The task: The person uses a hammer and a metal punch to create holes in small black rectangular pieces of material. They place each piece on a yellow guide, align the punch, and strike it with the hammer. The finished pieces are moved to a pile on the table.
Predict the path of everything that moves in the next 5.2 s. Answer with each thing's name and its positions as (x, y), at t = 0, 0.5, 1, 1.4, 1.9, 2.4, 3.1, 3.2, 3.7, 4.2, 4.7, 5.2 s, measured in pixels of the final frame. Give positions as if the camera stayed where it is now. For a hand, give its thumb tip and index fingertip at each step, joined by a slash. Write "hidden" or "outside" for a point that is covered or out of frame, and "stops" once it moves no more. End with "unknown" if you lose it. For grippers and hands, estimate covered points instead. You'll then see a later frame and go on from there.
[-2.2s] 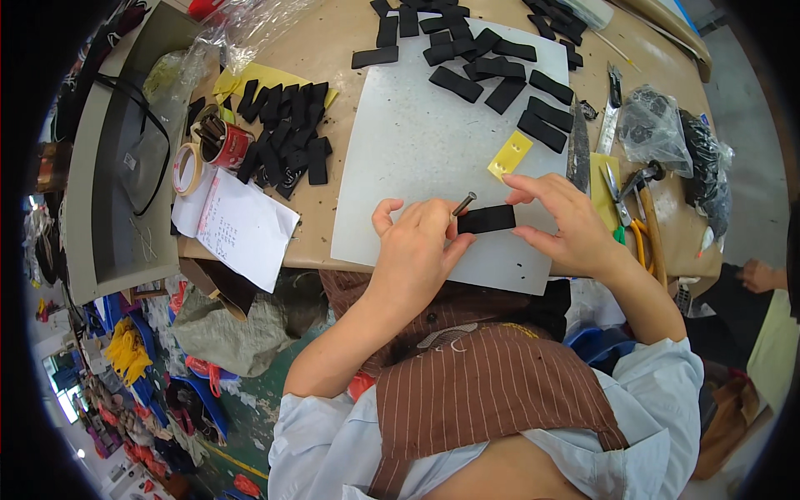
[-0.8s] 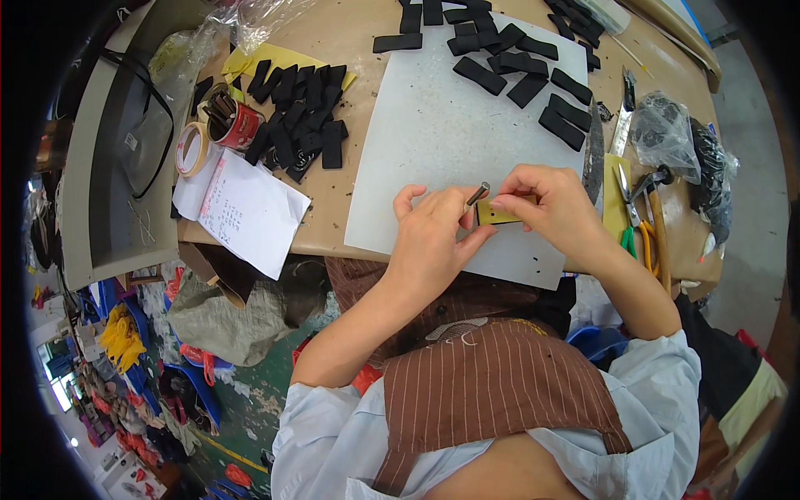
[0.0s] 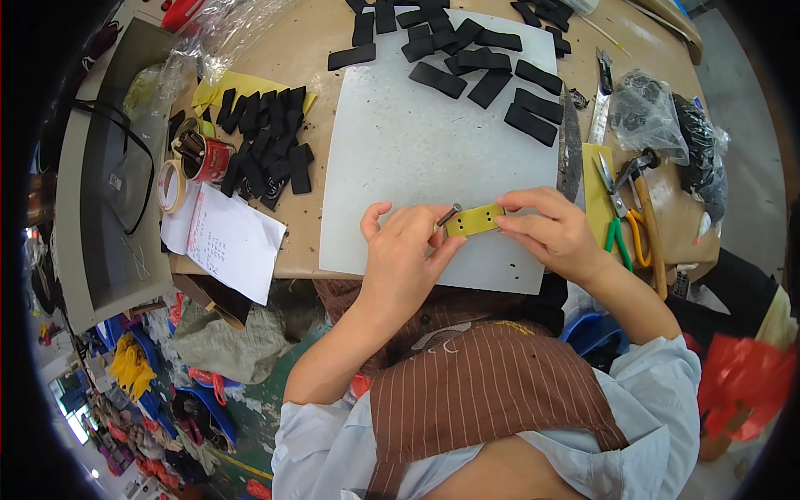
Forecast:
metal hole punch: (448, 216) (448, 216) (455, 166) (475, 179) (517, 189) (510, 192) (446, 188) (447, 190) (457, 197) (474, 201) (367, 148) (472, 212)
wooden-handled hammer: (646, 200) (646, 200) (646, 200) (639, 194) (767, 246) (786, 227) (562, 214) (562, 213) (680, 123) (760, 255) (651, 176) (611, 197)
yellow hole guide: (476, 220) (476, 221) (479, 217) (491, 213) (505, 216) (508, 216) (479, 216) (479, 216) (491, 210) (496, 212) (507, 147) (507, 147)
left hand: (457, 242)/(449, 217) (459, 243)/(453, 214) (463, 195)/(466, 185) (482, 199)/(480, 193) (505, 209)/(500, 200) (511, 213)/(489, 213) (461, 206)/(458, 200) (461, 209)/(456, 204) (466, 207)/(448, 210) (481, 222)/(466, 214) (401, 166)/(416, 178) (466, 240)/(453, 226)
right hand: (508, 234)/(502, 222) (506, 234)/(501, 224) (504, 229)/(503, 221) (627, 190)/(635, 169) (789, 225)/(765, 199) unknown

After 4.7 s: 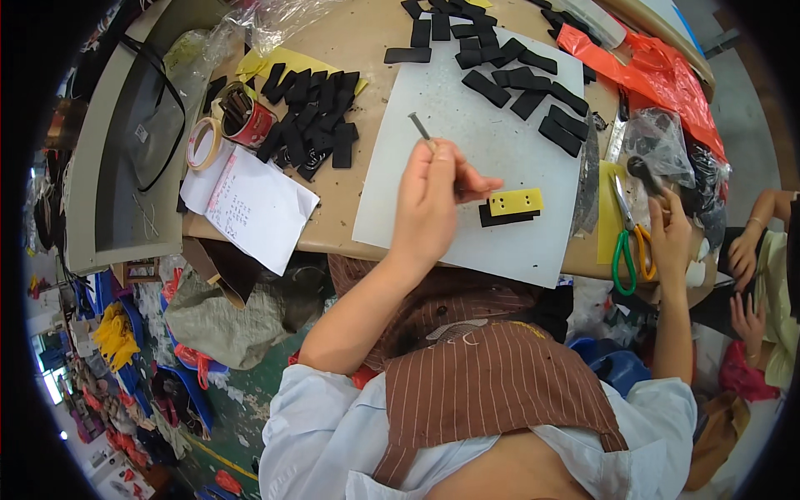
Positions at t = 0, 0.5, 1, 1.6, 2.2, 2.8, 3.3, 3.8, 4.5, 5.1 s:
metal hole punch: (422, 130) (501, 206) (366, 38) (507, 208) (486, 203) (497, 203) (487, 203) (493, 200) (492, 204) (463, 175)
wooden-handled hammer: (658, 197) (622, 208) stops
yellow hole guide: (515, 201) (515, 201) (515, 201) (515, 201) (515, 201) (515, 201) (536, 150) (522, 212) stops
black rectangular piece: (408, 55) (408, 55) (408, 55) (514, 215) (516, 218) (517, 215) (516, 214) (497, 216) (493, 218) (490, 219)
black rectangular piece: (560, 136) (560, 136) (560, 136) (568, 130) (513, 216) (512, 217) (510, 216) (495, 218) (489, 220) (484, 221)
left hand: (452, 149)/(461, 164) (492, 233)/(484, 215) (379, 78)/(358, 70) (496, 240)/(506, 205) (492, 240)/(494, 207) (492, 236)/(493, 212) (492, 235)/(495, 208) (495, 235)/(490, 214) (494, 235)/(493, 210) (485, 200)/(492, 183)
right hand: (654, 202)/(657, 192) (523, 204)/(518, 193) (587, 116)/(581, 97) (591, 149)/(588, 119) (533, 233)/(527, 200) (540, 234)/(539, 181) (539, 158)/(541, 143) (521, 207)/(525, 205) (568, 181)/(571, 169) (537, 234)/(540, 225)

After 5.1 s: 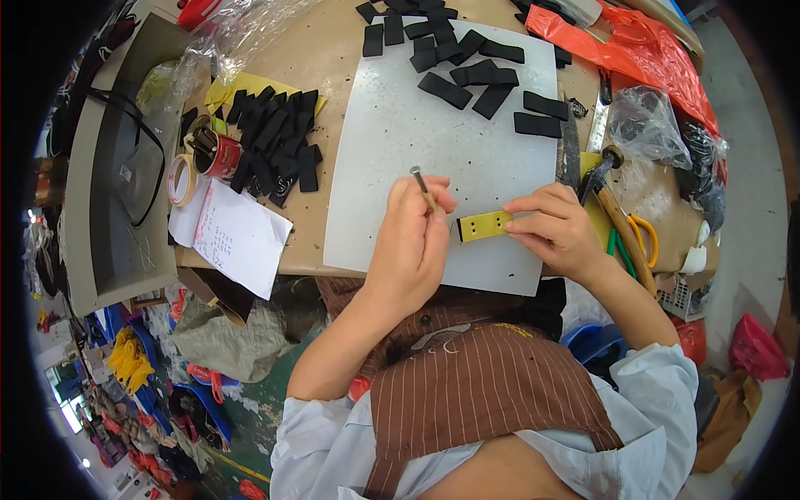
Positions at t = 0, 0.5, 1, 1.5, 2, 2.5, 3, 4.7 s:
metal hole punch: (424, 189) (486, 187) (527, 205) (502, 197) (492, 188) (456, 194) (494, 203) hidden
wooden-handled hammer: (609, 203) (607, 200) (773, 208) (695, 198) (625, 196) (569, 213) (763, 198) (626, 198)
yellow hole guide: (485, 225) (501, 221) (515, 225) (507, 223) (509, 221) (486, 221) (503, 222) (454, 183)
black rectangular piece: (460, 230) hidden hidden hidden hidden hidden hidden (367, 167)
black rectangular piece: (460, 229) hidden hidden hidden hidden hidden hidden (367, 164)
left hand: (450, 213)/(456, 194) (491, 205)/(487, 204) (512, 219)/(509, 208) (505, 215)/(494, 209) (504, 209)/(488, 205) (467, 208)/(465, 204) (481, 220)/(473, 216) (366, 195)/(344, 193)
right hand: (516, 238)/(516, 229) (601, 208)/(608, 185) (745, 226)/(717, 209) unknown

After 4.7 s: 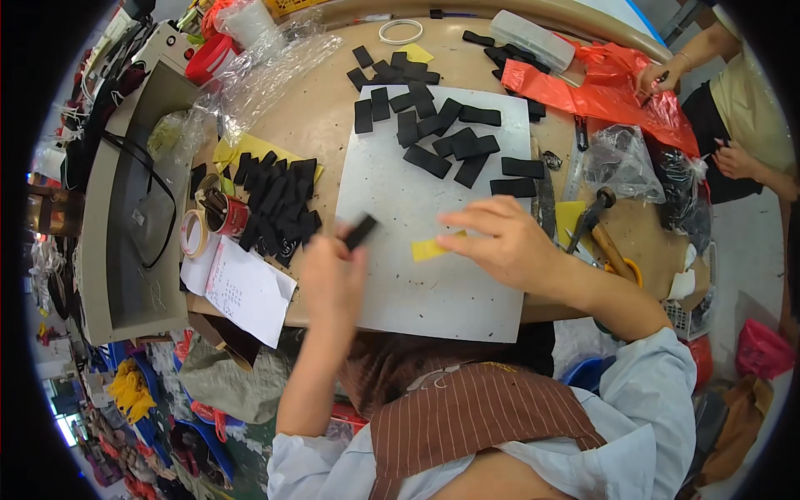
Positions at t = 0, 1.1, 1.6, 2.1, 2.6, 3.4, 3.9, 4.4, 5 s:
metal hole punch: hidden (438, 292) (445, 264) (444, 263) (442, 265) (447, 260) (452, 261) (454, 275) (482, 247)
yellow hole guide: (436, 246) (439, 248) (439, 248) (439, 248) (439, 248) (476, 275) (476, 277) (470, 280) (487, 279)
black rectangular piece: (428, 161) (428, 161) (473, 281) (471, 280) (472, 281) (465, 287) hidden hidden hidden
black rectangular piece: (522, 167) (494, 259) (470, 281) (470, 279) (469, 280) (462, 287) hidden hidden hidden
left hand: (360, 257)/(341, 257) (458, 312)/(434, 308) (460, 298)/(433, 293) (455, 297)/(435, 291) (458, 296)/(436, 293) (462, 297)/(440, 286) (460, 294)/(448, 279) (458, 298)/(452, 273) (479, 264)/(479, 260)
right hand: (469, 254)/(451, 241) (522, 262)/(509, 235) (499, 289)/(477, 262) (525, 273)/(499, 269) (500, 282)/(496, 266) (469, 273)/(477, 269) (498, 257)/(498, 245) (502, 285)/(498, 278) (507, 284)/(496, 277)

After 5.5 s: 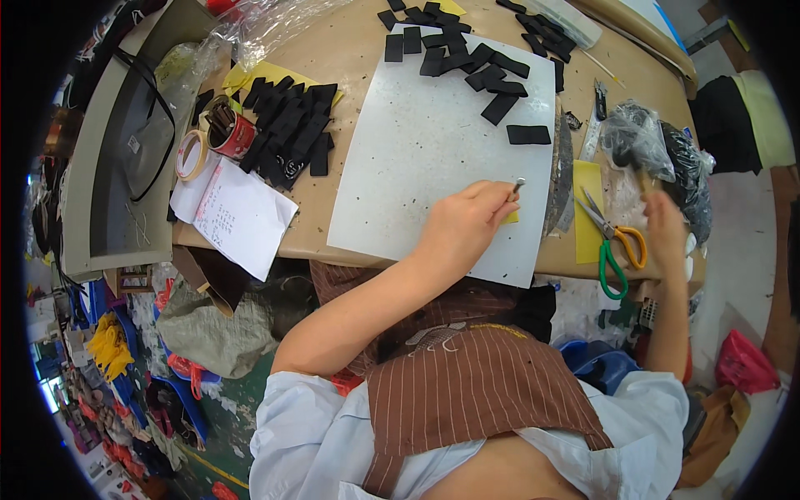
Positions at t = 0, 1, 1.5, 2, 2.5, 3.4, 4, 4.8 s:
metal hole punch: (516, 187) (500, 185) (472, 184) (497, 195) (490, 196) (489, 212) (454, 123) (410, 35)
wooden-handled hammer: (645, 181) (615, 188) (560, 216) (728, 210) (685, 203) (621, 198) stops
yellow hole guide: (510, 216) (509, 215) (491, 214) (504, 211) (504, 212) (496, 212) (515, 161) (461, 163)
left hand: (510, 204)/(506, 196) (507, 201)/(490, 197) (480, 202)/(475, 200) (486, 211)/(480, 206) (489, 216)/(473, 211) (482, 232)/(479, 206) (399, 187)/(382, 174) (429, 79)/(405, 63)
right hand: (649, 197)/(649, 199) (611, 208)/(625, 210) (564, 239)/(586, 236) (704, 181)/(694, 181) unknown

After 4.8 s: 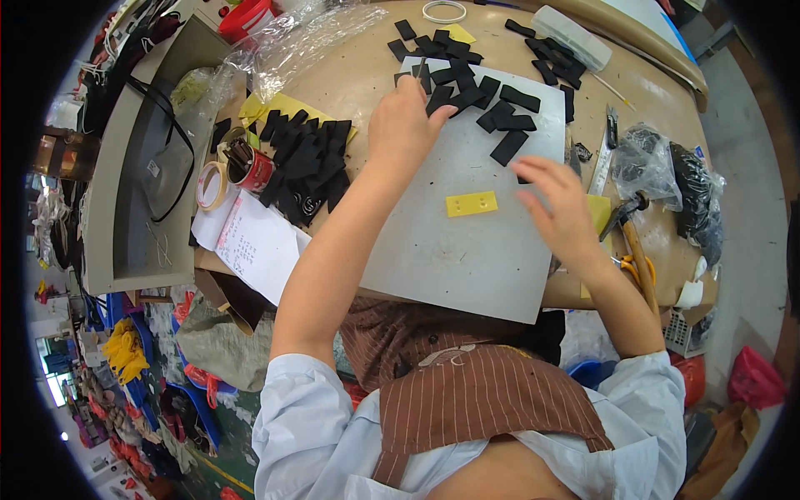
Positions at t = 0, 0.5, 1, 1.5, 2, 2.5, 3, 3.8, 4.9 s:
metal hole punch: (419, 69) (488, 226) (458, 234) (469, 232) (468, 264) (479, 274) (434, 214) (472, 227) (498, 216)
yellow hole guide: (471, 204) (471, 204) (471, 204) (471, 204) (471, 204) (457, 204) (489, 247) (492, 252) (507, 250)
black rectangular piece: (439, 100) (495, 250) (492, 252) (491, 251) (491, 253) (493, 251) (487, 259) hidden hidden
black rectangular piece: (538, 175) (540, 176) (492, 250) (491, 249) (491, 250) (493, 248) (487, 258) hidden hidden
left hand: (439, 114)/(415, 99) (479, 266)/(460, 250) (473, 274)/(446, 262) (471, 269)/(455, 256) (436, 266)/(467, 256) (448, 272)/(446, 279) (457, 262)/(431, 250) (476, 266)/(455, 255) (503, 235)/(497, 232)
right hand: (523, 194)/(518, 168) (556, 200)/(552, 169) (516, 264)/(499, 228) (542, 259)/(517, 242) (537, 260)/(517, 252) (464, 208)/(463, 197) (484, 246)/(496, 245) (518, 269)/(516, 258) (642, 244)/(649, 234)

